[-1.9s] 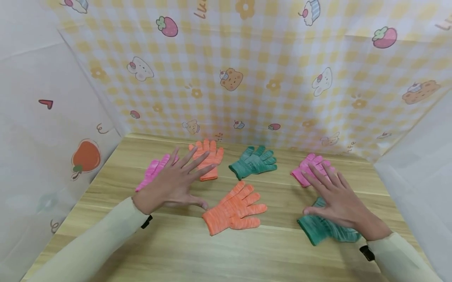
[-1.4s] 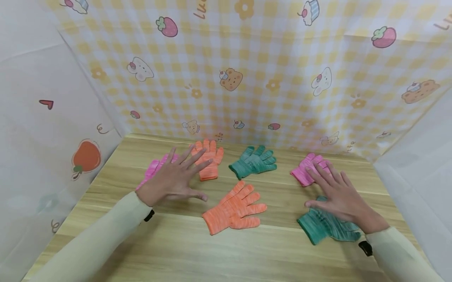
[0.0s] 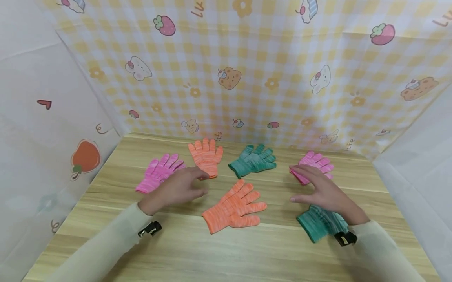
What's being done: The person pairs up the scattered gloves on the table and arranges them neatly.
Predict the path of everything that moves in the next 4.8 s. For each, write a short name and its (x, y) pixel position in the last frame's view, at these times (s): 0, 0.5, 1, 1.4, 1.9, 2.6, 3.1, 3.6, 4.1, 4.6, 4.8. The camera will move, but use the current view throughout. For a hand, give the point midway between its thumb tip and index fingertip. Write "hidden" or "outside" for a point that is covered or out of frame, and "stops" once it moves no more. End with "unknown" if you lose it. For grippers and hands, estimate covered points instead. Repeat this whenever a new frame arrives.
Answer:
orange knit glove: (233, 209) (233, 209) (233, 209) (232, 209) (233, 209) (236, 211) (241, 213) (247, 215) (250, 216) stops
left hand: (205, 186) (207, 203) (207, 210) (206, 213) (206, 215) (209, 219) (215, 226) (223, 235) (231, 239) (233, 242) (233, 243)
right hand: (289, 184) (273, 191) (265, 200) (261, 202) (260, 205) (262, 203) (265, 200) (266, 195) (263, 190) (260, 188) (259, 188)

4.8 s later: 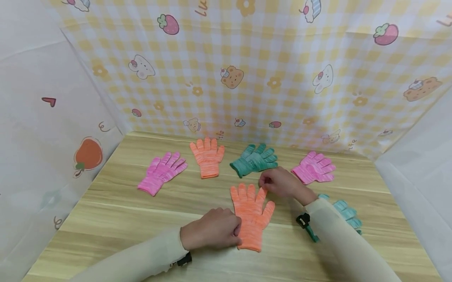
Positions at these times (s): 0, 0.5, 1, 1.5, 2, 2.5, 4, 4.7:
left hand: (235, 242) (235, 242) (235, 243) (235, 242) (229, 230) (218, 203) (199, 176) (197, 181)
right hand: (260, 187) (260, 187) (260, 188) (260, 187) (261, 181) (256, 173) (233, 157) (231, 157)

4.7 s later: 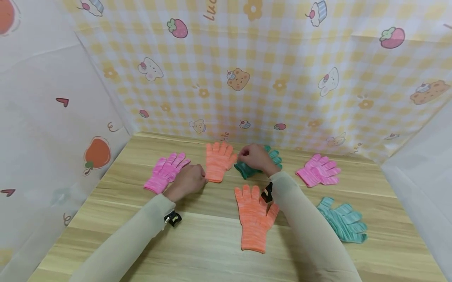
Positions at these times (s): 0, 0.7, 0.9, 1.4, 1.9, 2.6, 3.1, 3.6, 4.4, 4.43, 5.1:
orange knit glove: (219, 162) (217, 170) (216, 173) (216, 179) (217, 179) (217, 179) (217, 180) (218, 180) (226, 180) (227, 180) (241, 186)
left hand: (202, 182) (196, 193) (195, 198) (193, 204) (195, 203) (193, 201) (193, 200) (197, 200) (205, 202) (206, 202) (225, 209)
right hand: (236, 159) (235, 157) (232, 157) (226, 156) (224, 159) (227, 162) (228, 159) (230, 157) (237, 156) (238, 156) (250, 159)

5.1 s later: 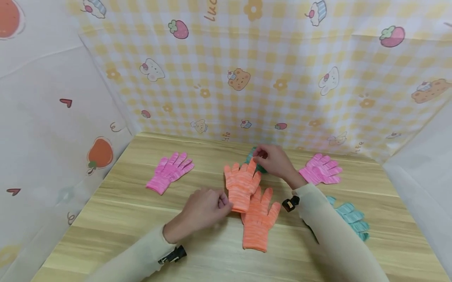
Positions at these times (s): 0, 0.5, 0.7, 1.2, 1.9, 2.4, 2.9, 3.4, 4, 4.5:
orange knit glove: (242, 185) (251, 193) (254, 197) (256, 204) (257, 210) (259, 212) (258, 213) (258, 214) stops
left hand: (226, 208) (237, 217) (240, 222) (245, 232) (247, 237) (247, 239) (244, 243) (241, 233) (244, 204) (244, 211)
right hand: (251, 158) (259, 164) (262, 167) (265, 176) (266, 181) (268, 184) (267, 188) (267, 189) stops

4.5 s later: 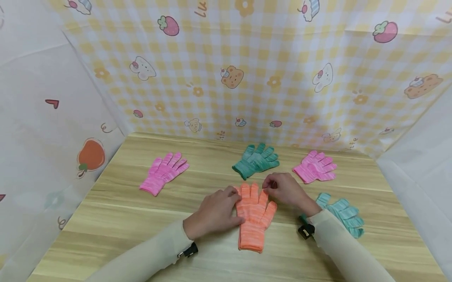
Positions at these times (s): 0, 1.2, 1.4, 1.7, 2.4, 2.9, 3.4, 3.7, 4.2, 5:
left hand: (240, 211) (238, 213) (239, 215) (238, 216) (237, 214) (242, 211) (266, 216) (280, 223) (292, 234) (298, 223)
right hand: (263, 190) (266, 201) (268, 206) (269, 209) (271, 205) (289, 194) (319, 195) (336, 198) (351, 204) (356, 205)

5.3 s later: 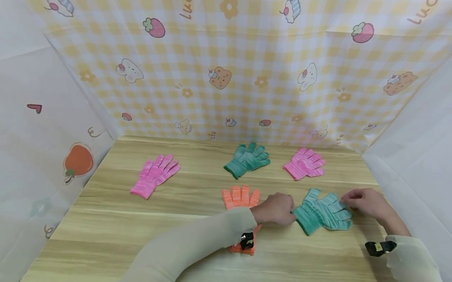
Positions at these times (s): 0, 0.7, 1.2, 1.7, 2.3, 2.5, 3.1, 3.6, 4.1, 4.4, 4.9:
green knit glove: (321, 212) (320, 212) (317, 213) (311, 218) (302, 221) stops
left hand: (287, 218) (286, 218) (285, 225) (286, 240) (286, 254) (288, 256) (289, 257) (281, 225) (284, 217) stops
right hand: (343, 201) (340, 201) (335, 193) (320, 190) (302, 191) (298, 192) (292, 193) (304, 192) (311, 202) (317, 205) (322, 208)

